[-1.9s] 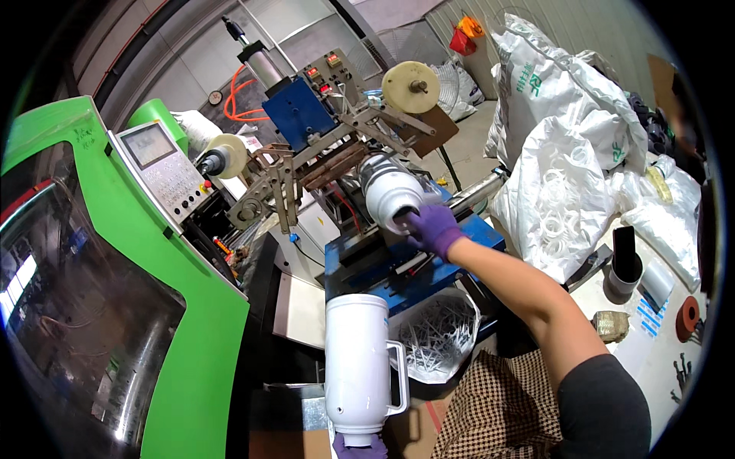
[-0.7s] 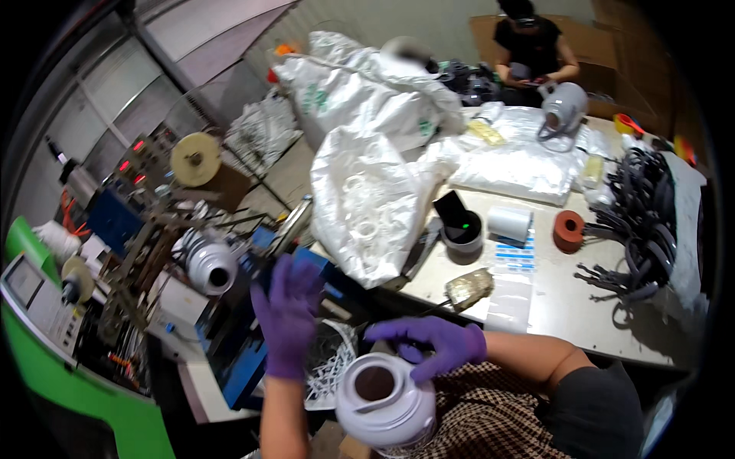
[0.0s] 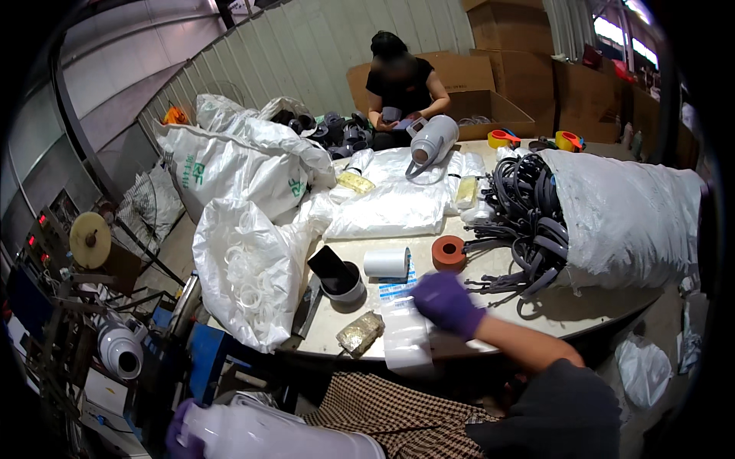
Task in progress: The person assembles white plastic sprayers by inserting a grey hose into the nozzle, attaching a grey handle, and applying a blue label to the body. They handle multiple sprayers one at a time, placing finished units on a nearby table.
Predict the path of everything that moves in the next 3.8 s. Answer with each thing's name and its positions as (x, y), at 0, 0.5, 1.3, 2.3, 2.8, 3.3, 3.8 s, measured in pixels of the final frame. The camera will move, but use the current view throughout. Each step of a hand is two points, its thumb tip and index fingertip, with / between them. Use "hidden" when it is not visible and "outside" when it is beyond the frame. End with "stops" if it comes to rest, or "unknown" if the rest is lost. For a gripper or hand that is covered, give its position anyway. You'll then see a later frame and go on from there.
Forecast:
white plastic jug body: (276, 438) (333, 426) (321, 438) (349, 435) (321, 449) outside outside
grey curved carry handle: hidden hidden (199, 368) (204, 361) (206, 358) (183, 380) (189, 439)
left hand: (204, 428)/(207, 415) (255, 375)/(265, 370) (228, 411)/(238, 406) (284, 446)/(270, 437) (185, 426)/(218, 398) (200, 417)/(229, 404) (223, 414)/(241, 421)
right hand: (421, 298)/(421, 296) (552, 202)/(551, 186) (210, 350)/(192, 345) (268, 356)/(248, 380) (260, 359)/(246, 356) (223, 379)/(220, 395) (253, 421)/(259, 427)

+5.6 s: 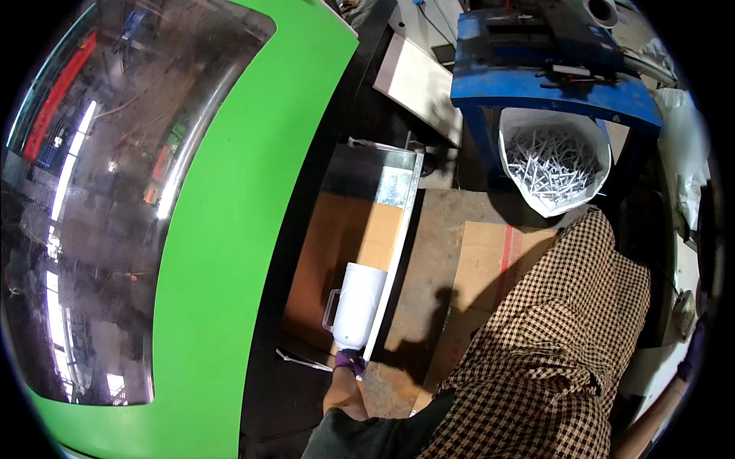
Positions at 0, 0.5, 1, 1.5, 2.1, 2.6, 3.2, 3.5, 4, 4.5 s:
white plastic jug body: (357, 305) (359, 247) (378, 214) (561, 239) (568, 220) (577, 211) (592, 195) (560, 187) (587, 243) (589, 253)
left hand: (342, 345)/(350, 344) (349, 261)/(338, 264) (396, 205)/(375, 182) (580, 267)/(585, 231) (606, 297)/(618, 276) (607, 268)/(616, 249) (608, 230)/(607, 190) (592, 245)/(582, 183) (555, 322)/(580, 328) (556, 325)/(576, 339)

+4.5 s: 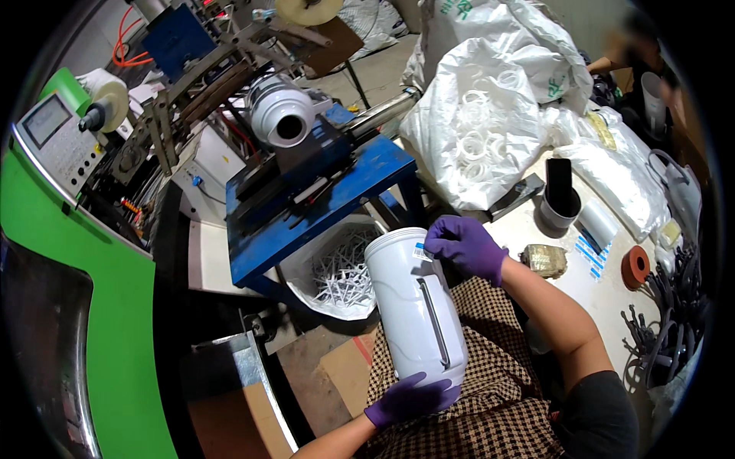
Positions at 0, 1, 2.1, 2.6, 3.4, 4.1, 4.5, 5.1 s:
white plastic jug body: (280, 112) (280, 112) (280, 112) (280, 112) (280, 112) (490, 278) (478, 354) (467, 353)
white plastic jug body: (416, 312) (400, 312) (348, 363) (335, 363) (265, 315) (254, 206) (263, 116) (280, 112)
small blue label: (421, 248) (386, 254) hidden hidden hidden hidden hidden hidden
small trimming blade: hidden hidden (419, 284) (385, 360) (341, 219) hidden hidden hidden
left hand: (428, 384)/(450, 380) (409, 395)/(402, 369) (381, 365)/(350, 343) (399, 365)/(381, 334) (244, 384)/(228, 368) (242, 291)/(268, 273) (256, 132)/(282, 130) (268, 117)/(295, 127)
right hand: (430, 246)/(431, 247) (438, 220)/(440, 198) (420, 299)/(415, 294) (399, 372)/(387, 365) (374, 259)/(332, 236) (576, 273)/(580, 252) (533, 342)/(539, 311) (492, 352)/(507, 316)

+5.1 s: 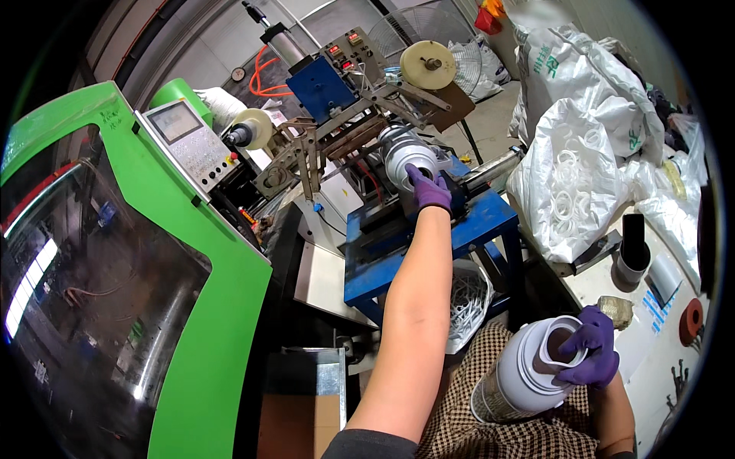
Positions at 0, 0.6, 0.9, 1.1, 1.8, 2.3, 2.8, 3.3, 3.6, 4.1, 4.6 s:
white plastic jug body: (531, 369) (553, 331) (564, 337) (544, 349) (543, 362) (508, 325) (483, 370) (467, 365) (467, 369) (456, 372) (470, 371)
grey curved carry handle: hidden hidden hidden hidden hidden hidden hidden (479, 234) (480, 235) (559, 409) (478, 242)
left hand: (400, 162)/(420, 173) (505, 294)/(526, 255) (485, 370)/(501, 326) (469, 377)/(457, 344) (461, 359)/(445, 341) (469, 259)/(475, 236) (504, 270)/(513, 268) (466, 292)/(483, 287) (463, 278)/(474, 289) (505, 388)/(506, 384) (420, 269)/(462, 274)
right hand: (551, 383)/(569, 351) (543, 255)/(528, 255) (573, 196)/(569, 192) (576, 211)/(574, 220) (630, 316)/(632, 297) unknown

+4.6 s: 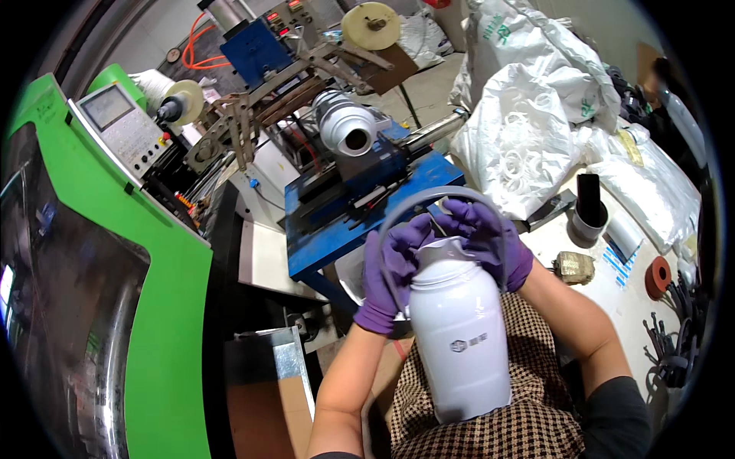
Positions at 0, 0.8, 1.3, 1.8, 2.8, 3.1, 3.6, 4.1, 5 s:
white plastic jug body: (457, 333) (529, 313) (575, 299) (557, 309) (702, 229) hidden hidden hidden hidden
grey curved carry handle: (440, 192) (486, 174) (524, 381) (510, 167) (666, 224) (682, 234) stops
left hand: (372, 231)/(418, 233) (442, 255)/(456, 252) (443, 248)/(451, 261) (433, 223)/(462, 223) (431, 325)/(436, 322) (470, 336)/(477, 332) unknown
right hand: (479, 205)/(447, 201) (495, 234)/(476, 236) (492, 348)/(485, 341) (509, 230)/(481, 224) (643, 229)/(639, 216) (621, 170)/(622, 165) unknown

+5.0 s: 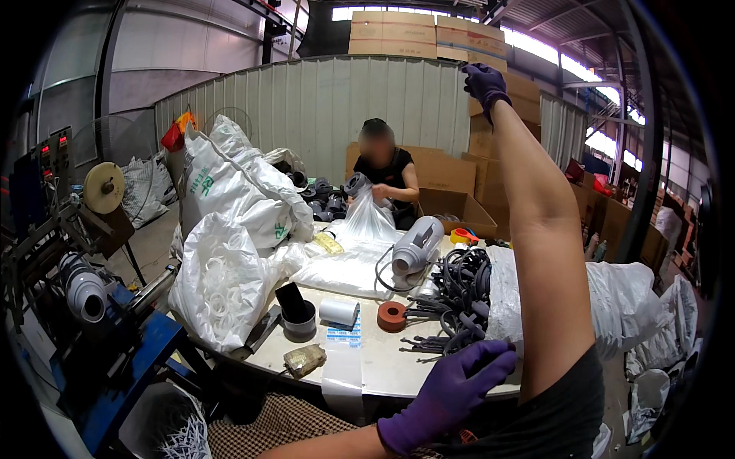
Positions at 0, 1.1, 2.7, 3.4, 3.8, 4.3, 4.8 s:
left hand: (512, 355)/(509, 343) (519, 379)/(514, 373) (466, 365)/(498, 334) (474, 412)/(494, 379) (536, 391)/(542, 361) (423, 401)/(435, 397) (425, 415)/(429, 394)
right hand: (464, 66)/(461, 69) (456, 74)/(450, 74) (420, 47)/(416, 49) (426, 36)/(422, 30) (474, 7)/outside (281, 441)/(253, 439) outside

